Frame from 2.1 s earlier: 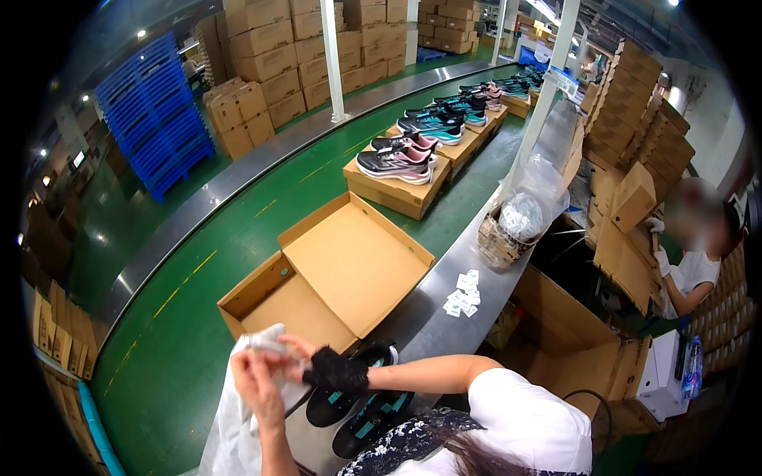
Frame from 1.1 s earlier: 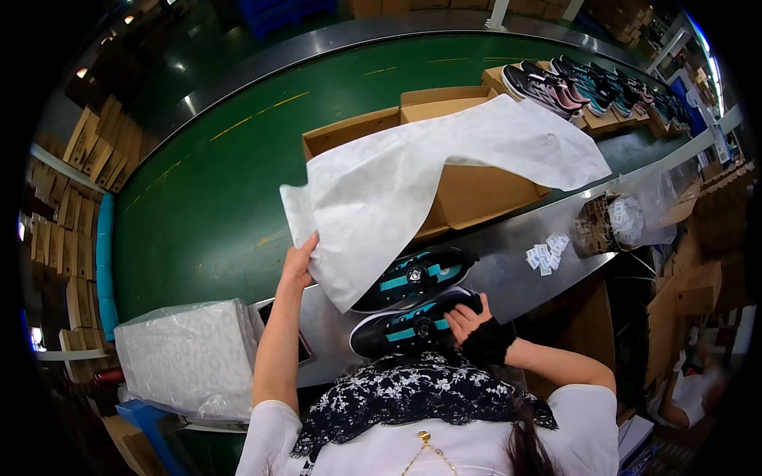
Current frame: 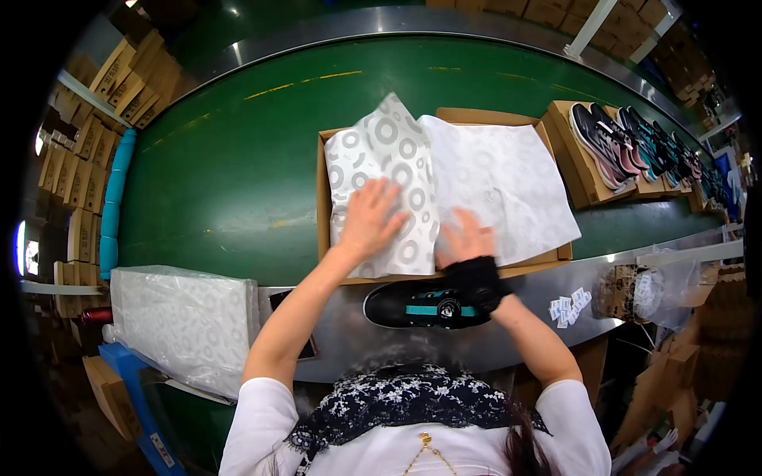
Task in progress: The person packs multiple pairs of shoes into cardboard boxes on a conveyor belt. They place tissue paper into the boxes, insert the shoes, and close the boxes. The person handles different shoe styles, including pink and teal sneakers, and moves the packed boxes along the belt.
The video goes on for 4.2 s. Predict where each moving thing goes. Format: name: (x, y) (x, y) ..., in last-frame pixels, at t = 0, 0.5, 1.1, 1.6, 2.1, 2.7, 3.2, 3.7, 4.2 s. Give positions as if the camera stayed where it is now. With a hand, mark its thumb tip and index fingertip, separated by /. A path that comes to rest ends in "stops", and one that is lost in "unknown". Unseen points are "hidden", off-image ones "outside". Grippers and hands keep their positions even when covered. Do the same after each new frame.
brown cardboard shoe box: (441, 196) (441, 196) (441, 196) (441, 196) (391, 198) (330, 251) (181, 404) hidden hidden
black and teal sneaker: (426, 306) (438, 301) (422, 284) (397, 200) hidden hidden hidden hidden hidden
left hand: (407, 216)/(395, 187) (428, 275)/(418, 236) (398, 320)/(375, 265) (398, 191)/(388, 205) (328, 226)/(328, 223) (271, 248)/(304, 236) (196, 444)/(195, 420) (244, 280)/(254, 272) (447, 318)/(449, 315)
right hand: (447, 251)/(450, 231) (488, 319)/(510, 288) (508, 283)/(524, 250) (468, 302)/(467, 292) (455, 260)/(435, 238) (454, 233)/(447, 188) (433, 326)/(430, 307) (546, 297)/(561, 288) (523, 314)/(521, 310)

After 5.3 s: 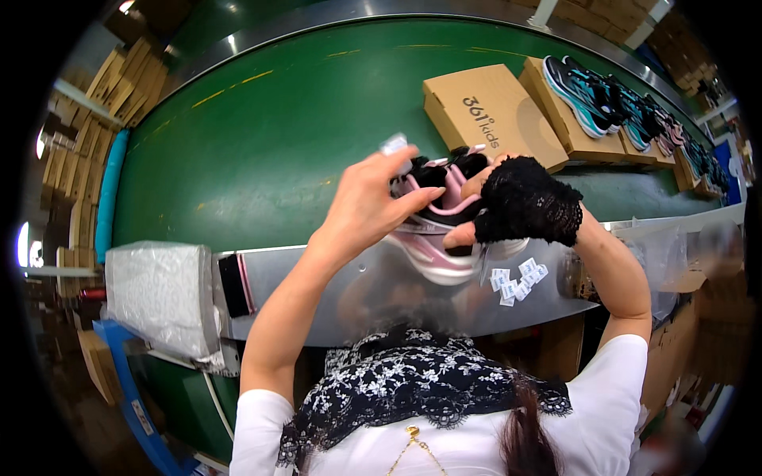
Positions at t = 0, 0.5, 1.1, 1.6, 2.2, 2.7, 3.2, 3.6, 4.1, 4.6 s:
brown cardboard shoe box: (491, 115) (491, 115) (477, 134) (447, 165) (362, 180) stops
black and pink sneaker: (431, 232) (352, 278) (365, 316) (365, 316) (365, 316) (365, 316) (365, 316) (365, 316) (362, 315) (375, 148)
black and pink sneaker: (474, 190) (382, 239) (373, 272) stops
small white desiccant packet: (394, 145) (321, 196) (389, 190) (332, 152) (321, 200) (321, 200) hidden hidden hidden hidden
white patterned tissue sheet: hidden hidden hidden hidden (162, 295) (153, 293) (262, 164) (432, 161) (452, 165) (395, 153)
left hand: (419, 185)/(409, 160) (352, 212)/(343, 203) (427, 219)/(407, 195) (350, 182)/(343, 165) (181, 297)/(179, 299) (127, 298)/(131, 302) (323, 173)/(322, 161) (296, 209)/(276, 180) (304, 192)/(314, 199) (228, 161)/(228, 173)
right hand: (461, 240)/(478, 207) (392, 310)/(400, 279) (487, 197)/(501, 161) (550, 223)/(542, 216) (463, 269)/(462, 262) (451, 267)/(454, 260) (369, 186)/(374, 180) (599, 187)/(598, 186) (409, 337)/(416, 327) (385, 187)/(395, 192)

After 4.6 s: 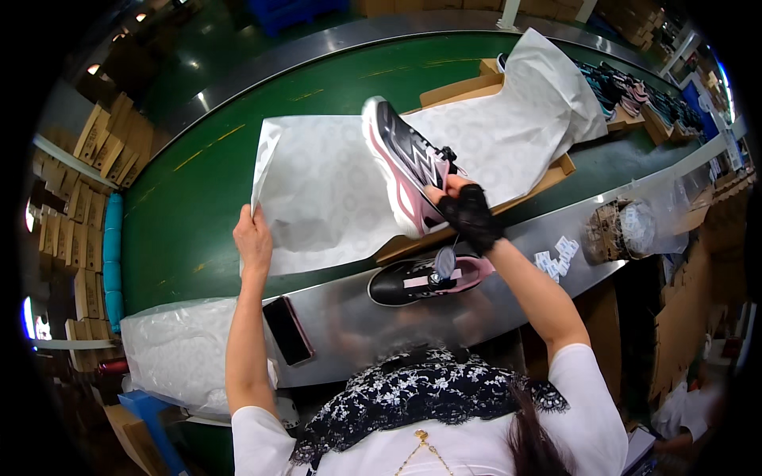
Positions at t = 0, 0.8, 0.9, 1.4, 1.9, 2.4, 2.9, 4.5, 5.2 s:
brown cardboard shoe box: (458, 178) (458, 178) (458, 178) (458, 178) (458, 178) (414, 148) (366, 179) hidden hidden
black and pink sneaker: (429, 277) (429, 277) (424, 284) (415, 303) (312, 194) hidden hidden hidden hidden
white patterned tissue sheet: (429, 167) (412, 182) (407, 180) (380, 171) (380, 171) (380, 171) hidden hidden hidden
black and teal sneaker: (532, 86) (532, 86) (532, 86) (532, 86) (532, 86) (532, 86) (532, 86) (532, 86) (504, 92)
black and teal sneaker: (549, 75) (549, 75) (549, 75) (549, 75) (549, 75) (549, 75) (549, 75) (549, 75) (531, 76)
small white desiccant packet: hidden hidden hidden hidden hidden hidden hidden (470, 297) (426, 308)
left hand: (259, 204)/(260, 217) (370, 209)/(362, 187) (361, 201)/(351, 181) (425, 329)/(407, 281) (319, 216)/(312, 212) (336, 210)/(348, 205) (326, 207)/(337, 209) (471, 282)/(475, 289) (430, 293)/(432, 302)
right hand: (427, 198)/(434, 202) (476, 259)/(481, 245) (464, 283)/(468, 268) (438, 303)/(448, 298) (457, 289)/(456, 278) (464, 220)/(472, 196) (431, 209)/(415, 196) (482, 297)/(483, 283) (526, 109)/(522, 88)

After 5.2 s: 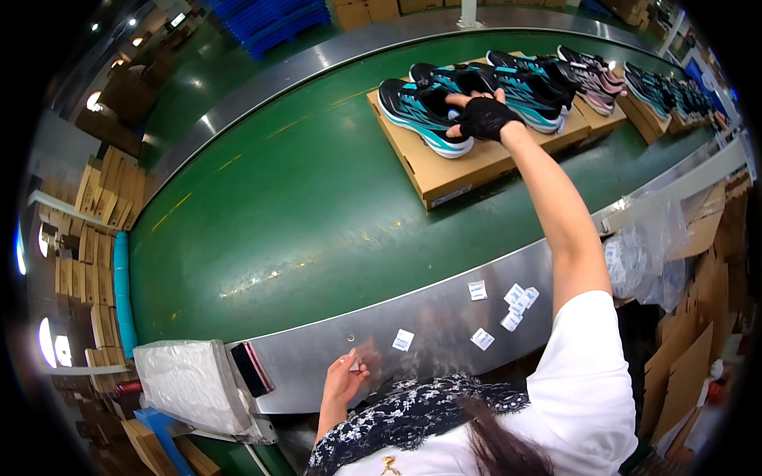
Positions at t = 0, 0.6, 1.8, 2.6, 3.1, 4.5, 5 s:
brown cardboard shoe box: (446, 155) (446, 155) (371, 236) (349, 214) (346, 223) (336, 230) (343, 229)
black and teal sneaker: (423, 118) (335, 305) (365, 382) stops
black and teal sneaker: (455, 88) (368, 265) (367, 340) stops
small white desiccant packet: (355, 362) (265, 331) hidden (335, 297) stops
handful of white desiccant packets: hidden hidden hidden hidden (638, 259) (540, 307) (540, 307)
left hand: (352, 351)/(356, 358) (253, 334)/(262, 325) (317, 286)/(314, 271) (296, 308)/(295, 305) (295, 306)/(291, 303) (283, 315)/(279, 318) (288, 309)/(285, 310)
right hand: (454, 133)/(452, 105) (401, 314)/(385, 262) (405, 286)/(411, 237) (641, 237)/(644, 235) (630, 255)/(634, 260) (577, 296)/(582, 286) (397, 333)/(395, 329)

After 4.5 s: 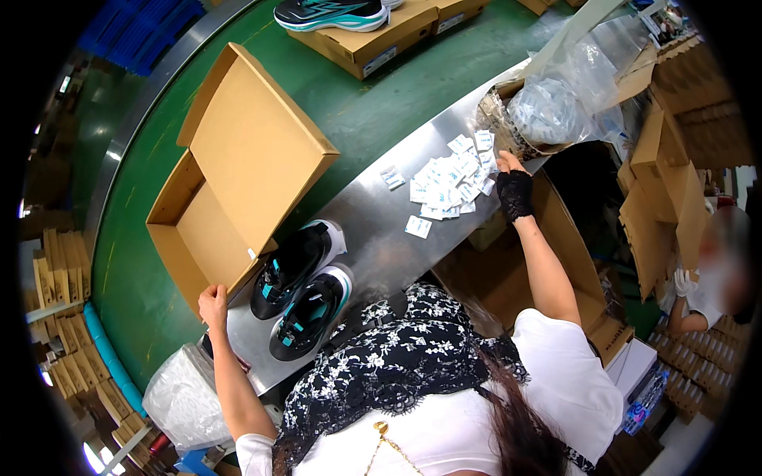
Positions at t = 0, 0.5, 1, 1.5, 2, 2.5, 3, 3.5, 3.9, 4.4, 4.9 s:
brown cardboard shoe box: (232, 184) (235, 180) (229, 203) (215, 208) (145, 281) stops
black and teal sneaker: (311, 313) (311, 313) (311, 313) (311, 313) (311, 313) (311, 313) (300, 325) (203, 251) hidden hidden hidden
black and teal sneaker: (294, 268) (294, 268) (294, 268) (294, 268) (294, 268) (294, 268) (294, 268) (294, 268) (294, 268) (268, 321) (163, 304)
white patterned tissue sheet: hidden hidden (195, 390) (182, 404) (135, 307) (202, 223) (241, 193) (179, 230) (171, 255) (138, 288) (138, 288)
left hand: (221, 286)/(221, 292) (222, 279)/(222, 281) (209, 402)/(206, 403) (160, 444)/(161, 440) (159, 290)/(128, 274) (172, 301)/(173, 308) (160, 296)/(162, 291) (130, 292)/(137, 284) (222, 270)/(208, 250) (241, 334)/(215, 296) (180, 334)/(160, 313)
right hand: (499, 163)/(501, 151) (295, 250)/(290, 245) (243, 289)/(240, 281) (241, 297)/(236, 286) (160, 219)/(178, 217) (412, 79)/(462, 64) (317, 332)/(323, 329) (197, 260)/(212, 258) (241, 219)/(257, 182) (290, 320)/(268, 291) (204, 356)/(182, 352)

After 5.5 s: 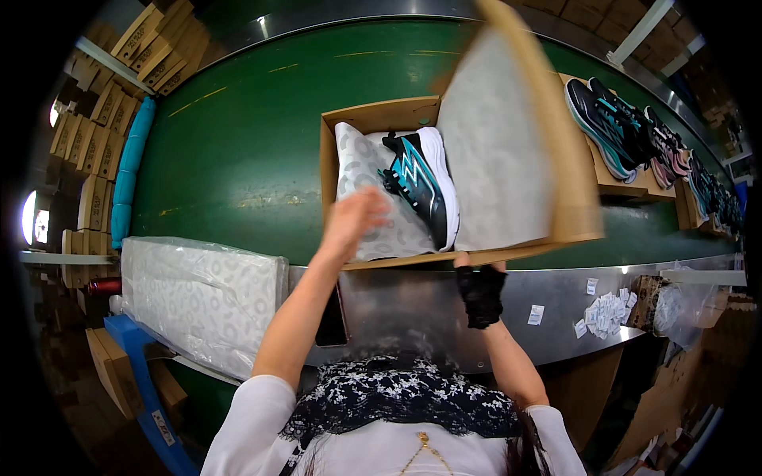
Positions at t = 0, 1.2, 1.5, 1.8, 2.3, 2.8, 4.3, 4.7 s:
brown cardboard shoe box: (452, 167) (187, 358) hidden hidden hidden hidden hidden hidden
brown cardboard shoe box: (610, 173) (610, 173) (610, 173) (610, 173) (590, 155) (539, 209) (527, 185) (498, 190)
small white desiccant packet: (536, 314) (527, 312) (525, 311) (433, 334) (388, 315) (375, 321) (430, 295) (440, 239)
left hand: (367, 189)/(378, 193) (192, 411)/(193, 388) (217, 364)/(227, 351) (408, 313)/(411, 314) (366, 304)/(374, 308) (355, 309)/(365, 309) (396, 251)/(399, 242) (407, 225)/(399, 213)
right hand: (463, 250)/(478, 237) (528, 297)/(535, 282) (516, 305)/(521, 295) (402, 328)/(403, 297) (577, 165)/(574, 174) (542, 246)/(562, 216) (496, 252)/(517, 224) (567, 262)/(558, 252)

